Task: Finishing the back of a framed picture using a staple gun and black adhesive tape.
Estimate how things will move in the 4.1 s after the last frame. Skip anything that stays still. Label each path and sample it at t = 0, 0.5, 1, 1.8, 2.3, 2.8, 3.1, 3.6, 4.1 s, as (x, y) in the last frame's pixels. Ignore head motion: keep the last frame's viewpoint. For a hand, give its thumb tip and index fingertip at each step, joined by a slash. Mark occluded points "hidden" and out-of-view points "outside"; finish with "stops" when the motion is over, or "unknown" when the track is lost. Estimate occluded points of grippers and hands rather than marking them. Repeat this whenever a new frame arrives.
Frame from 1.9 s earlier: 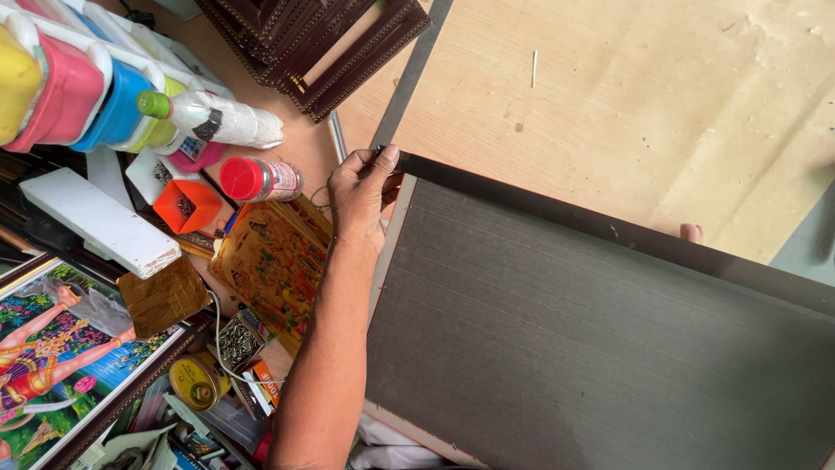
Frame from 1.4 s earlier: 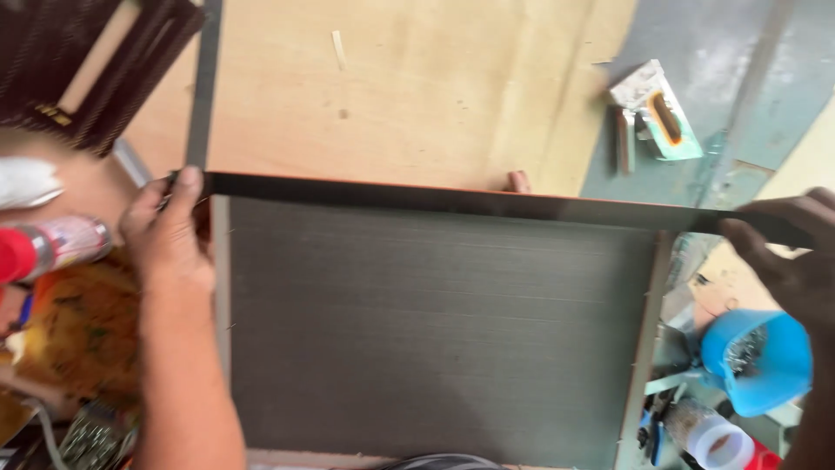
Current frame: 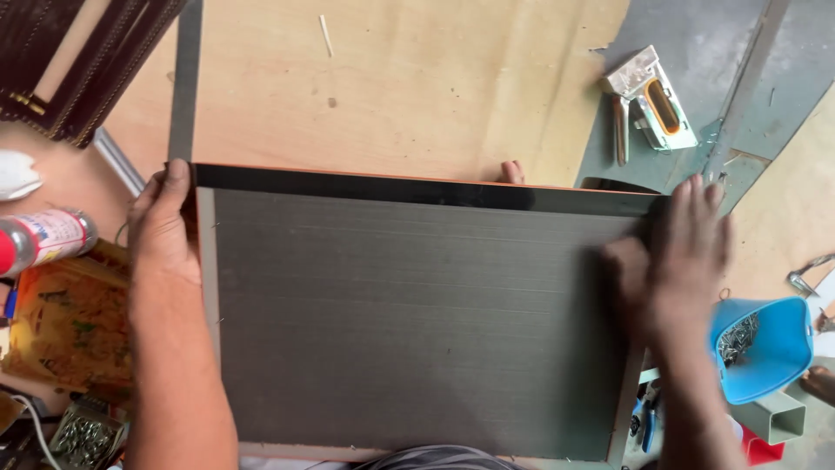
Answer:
framed picture with dark grey backing: (428, 320) (437, 317) (450, 323) (391, 269) (383, 261) (375, 254) (417, 289) (446, 303) (462, 320)
yellow-handled scissors: hidden hidden hidden (654, 410) (654, 410) (654, 410) (654, 410) (614, 424) hidden
long pale blue strip: (648, 375) (648, 375) (648, 375) (648, 375) (687, 371) (664, 405) (707, 351) hidden hidden
left hand: (176, 164)/(181, 165) (192, 159)/(201, 161) (198, 165)/(227, 159) (212, 149)/(235, 155) unknown
right hand: (636, 229)/(680, 189) (282, 261)/(326, 163) (187, 253)/(186, 170) (722, 324)/(744, 313) (614, 371)/(637, 365) (629, 457)/(652, 440) (683, 434)/(708, 401) (593, 409)/(607, 400) (601, 444)/(584, 415)

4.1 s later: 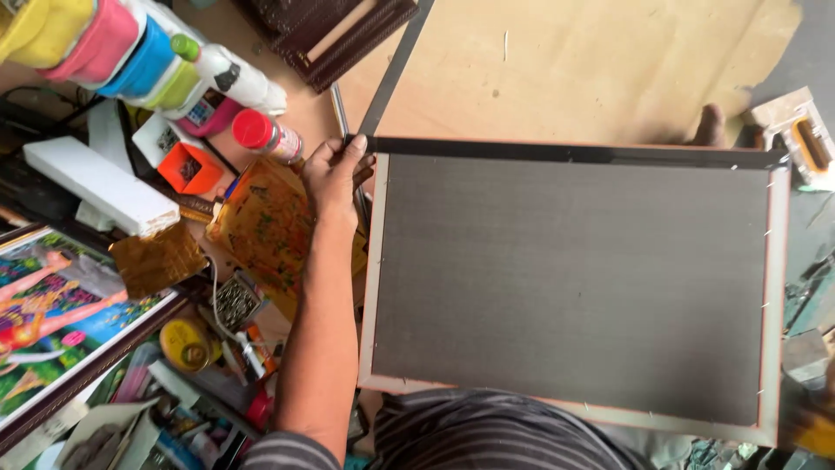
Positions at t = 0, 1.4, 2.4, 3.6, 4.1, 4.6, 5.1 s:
framed picture with dark grey backing: (571, 281) (547, 259) (547, 259) (547, 259) (547, 259) (547, 259) (563, 259)
roll of black adhesive tape: (800, 180) (800, 180) (800, 180) outside outside outside (731, 81)
yellow-handled scissors: hidden (491, 247) outside (796, 254) (799, 242) (808, 259) (810, 286)
left hand: (360, 138)/(357, 143) (373, 342)/(355, 335) outside/(801, 80) outside outside outside (702, 112)/(707, 104)
right hand: (699, 459)/(682, 433) (521, 290)/(507, 277) (793, 322)/(798, 313) (774, 297)/(761, 302) (784, 283)/(762, 288) (784, 278)/(817, 259) (793, 167)/(816, 127)

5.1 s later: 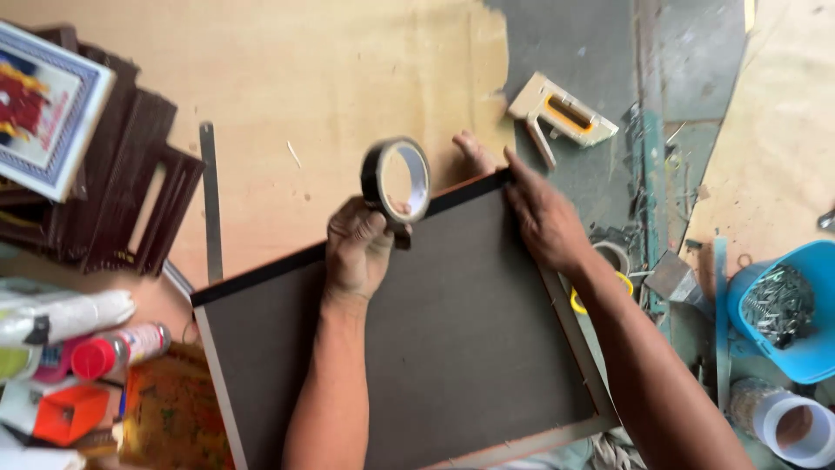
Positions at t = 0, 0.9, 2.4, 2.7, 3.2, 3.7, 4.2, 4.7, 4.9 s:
framed picture with dark grey backing: (411, 339) (343, 218) (298, 390) (298, 390) (298, 390) (340, 356) (343, 338) (346, 338) (331, 332)
roll of black adhesive tape: (397, 180) hidden (355, 303) (379, 340) (473, 264) (547, 204) (610, 153) (579, 163) (572, 169)
right hand: (511, 194)/(512, 152) (493, 218)/(504, 194) (382, 349)/(370, 339) (405, 376)/(400, 362) unknown

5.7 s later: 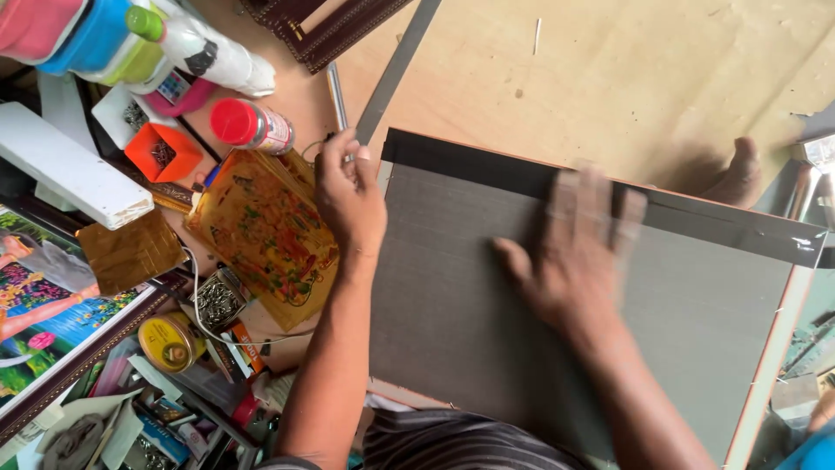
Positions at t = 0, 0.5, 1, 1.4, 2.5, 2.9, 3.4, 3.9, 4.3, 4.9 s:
framed picture with dark grey backing: (574, 320) (568, 313) (582, 308) (630, 350) (768, 370) (768, 370) (768, 370) (768, 370) (768, 370) (691, 354)
roll of black adhesive tape: hidden hidden (825, 243) (825, 243) (804, 263) outside outside outside outside outside
yellow-handled scissors: (811, 403) (811, 403) (811, 403) (811, 403) (710, 396) (690, 357) (679, 344) (658, 333) (700, 331) (683, 377)
left hand: (361, 150)/(351, 129) (336, 143)/(335, 130) (402, 146)/(396, 137) (410, 143)/(397, 145) outside/(830, 279) outside outside outside outside outside
right hand: (502, 248)/(573, 177) (373, 221)/(373, 158) (523, 219)/(578, 158) (734, 282)/outside (751, 453)/(738, 434) (776, 428)/(761, 404) (796, 424)/(779, 414) (802, 414)/(770, 385) (830, 381)/outside (813, 315)/(821, 307)

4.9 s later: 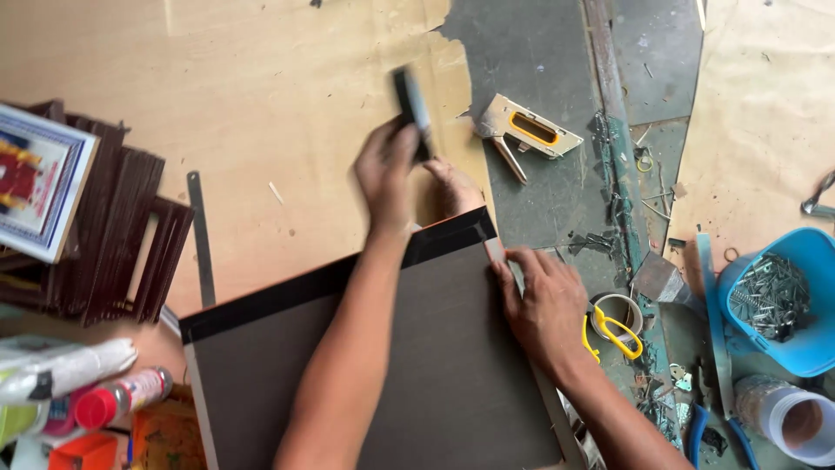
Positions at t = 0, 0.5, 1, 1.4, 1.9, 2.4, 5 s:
framed picture with dark grey backing: (385, 379) (383, 396) (483, 389) (477, 393) outside (384, 430) (361, 401)
roll of black adhesive tape: (412, 114) (429, 363) (448, 310) (375, 301) (254, 394) (191, 414) hidden
left hand: (407, 133)/(409, 122) (409, 419)/(420, 398) (439, 362)/(445, 360) (361, 352)/(372, 343) outside/(246, 459) outside/(175, 451) (176, 349)/(176, 359)
right hand: (498, 267)/(509, 254) (403, 265)/(424, 236) (573, 417)/(702, 415) (658, 290)/(697, 270) (573, 406)/(609, 372) (241, 326)/(238, 296) unknown

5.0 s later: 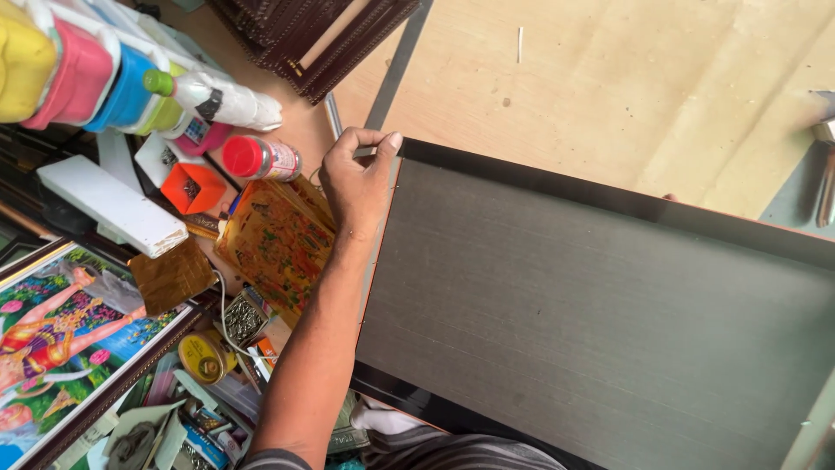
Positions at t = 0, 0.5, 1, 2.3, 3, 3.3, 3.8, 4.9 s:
framed picture with dark grey backing: (594, 333) (579, 335) (551, 329) (565, 318) (560, 326) (562, 333) (564, 322) (640, 335)
left hand: (398, 133)/(386, 143) (399, 135)/(387, 140) (404, 137)/(392, 140) (386, 132)/(397, 126) (354, 108)/(399, 120) (410, 136)/(405, 134) (421, 144)/(420, 128) outside

